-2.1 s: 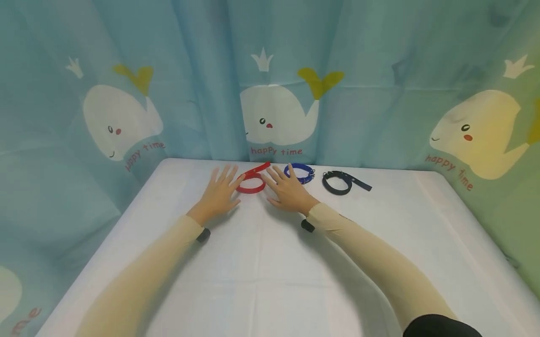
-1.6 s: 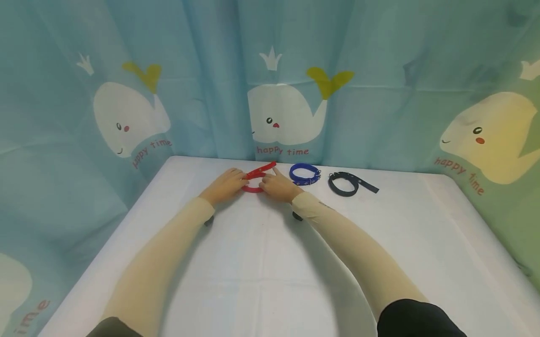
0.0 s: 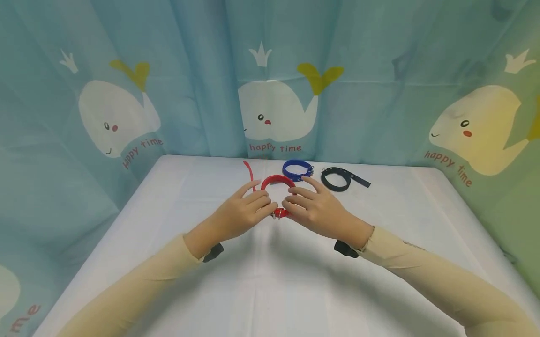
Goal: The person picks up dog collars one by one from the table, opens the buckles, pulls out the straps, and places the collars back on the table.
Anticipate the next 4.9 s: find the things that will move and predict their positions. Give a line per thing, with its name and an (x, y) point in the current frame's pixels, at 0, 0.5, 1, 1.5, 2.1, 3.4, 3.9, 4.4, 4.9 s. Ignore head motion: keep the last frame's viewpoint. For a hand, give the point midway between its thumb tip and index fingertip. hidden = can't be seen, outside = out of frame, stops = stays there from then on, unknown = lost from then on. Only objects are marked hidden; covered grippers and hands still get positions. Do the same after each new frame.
red dog collar: (277, 195) (281, 204) (288, 216) (286, 208) (288, 205) stops
left hand: (272, 213) (278, 212) (286, 217) (286, 213) (288, 212) stops
right hand: (287, 211) (293, 216) (295, 214) (291, 212) (293, 213) (296, 213) (297, 213) (299, 213) (295, 212)

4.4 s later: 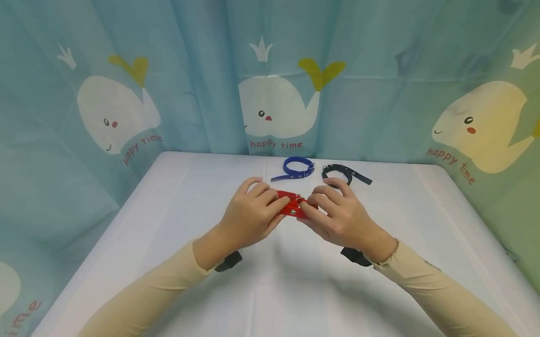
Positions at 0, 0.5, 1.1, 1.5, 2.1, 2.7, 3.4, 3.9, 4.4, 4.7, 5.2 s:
red dog collar: (292, 205) (291, 204) (291, 203) (293, 203) (293, 204) (295, 206) (292, 219) (296, 212) (294, 204) stops
left hand: (287, 208) (288, 207) (289, 206) (287, 206) (288, 206) (287, 205) (296, 218) (284, 210) (290, 203) stops

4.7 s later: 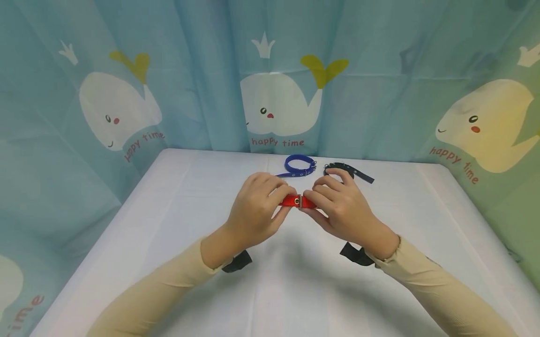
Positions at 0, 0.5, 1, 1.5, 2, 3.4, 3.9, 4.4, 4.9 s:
left hand: (292, 199) (293, 202) (291, 207) (291, 205) (293, 203) (291, 199) (287, 197) (285, 190) (294, 197)

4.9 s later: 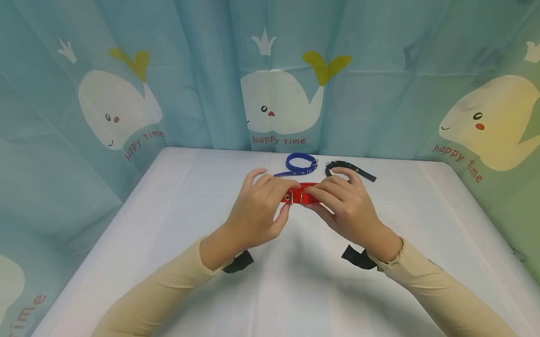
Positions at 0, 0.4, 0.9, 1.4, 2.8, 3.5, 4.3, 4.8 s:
red dog collar: (300, 194) (301, 202) (300, 201) (300, 202) (300, 204) (302, 204) stops
right hand: (305, 197) (301, 201) (303, 202) (304, 203) (311, 203) (307, 204) (306, 203) (301, 208)

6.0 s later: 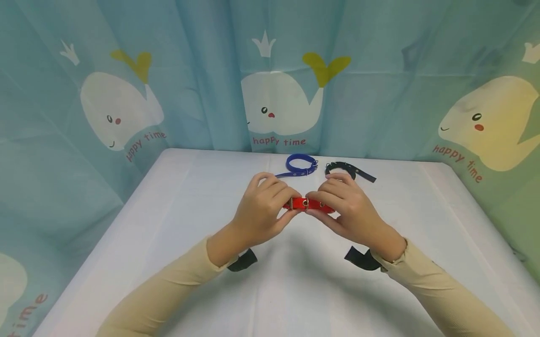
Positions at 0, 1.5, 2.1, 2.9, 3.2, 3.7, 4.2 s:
left hand: (300, 205) (294, 200) (294, 201) (298, 200) (297, 200) (291, 197) (293, 198)
right hand: (306, 208) (308, 200) (309, 201) (307, 197) (310, 201) (314, 198) (314, 200)

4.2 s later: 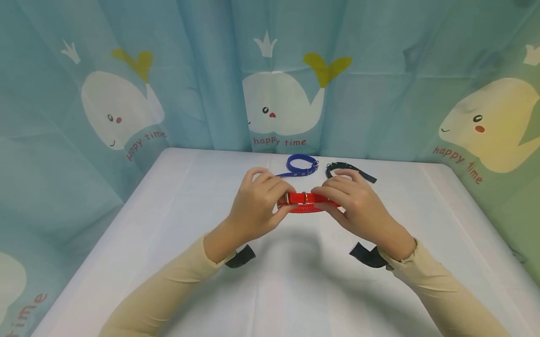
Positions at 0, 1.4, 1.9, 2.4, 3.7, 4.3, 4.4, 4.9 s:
red dog collar: (305, 202) (299, 221) (296, 219) (292, 218) (296, 209) (293, 215) stops
left hand: (294, 199) (303, 202) (296, 203) (295, 201) (237, 210) (235, 213) (236, 213) (258, 225)
right hand: (315, 200) (308, 206) (313, 204) (319, 199) (362, 212) (363, 220) stops

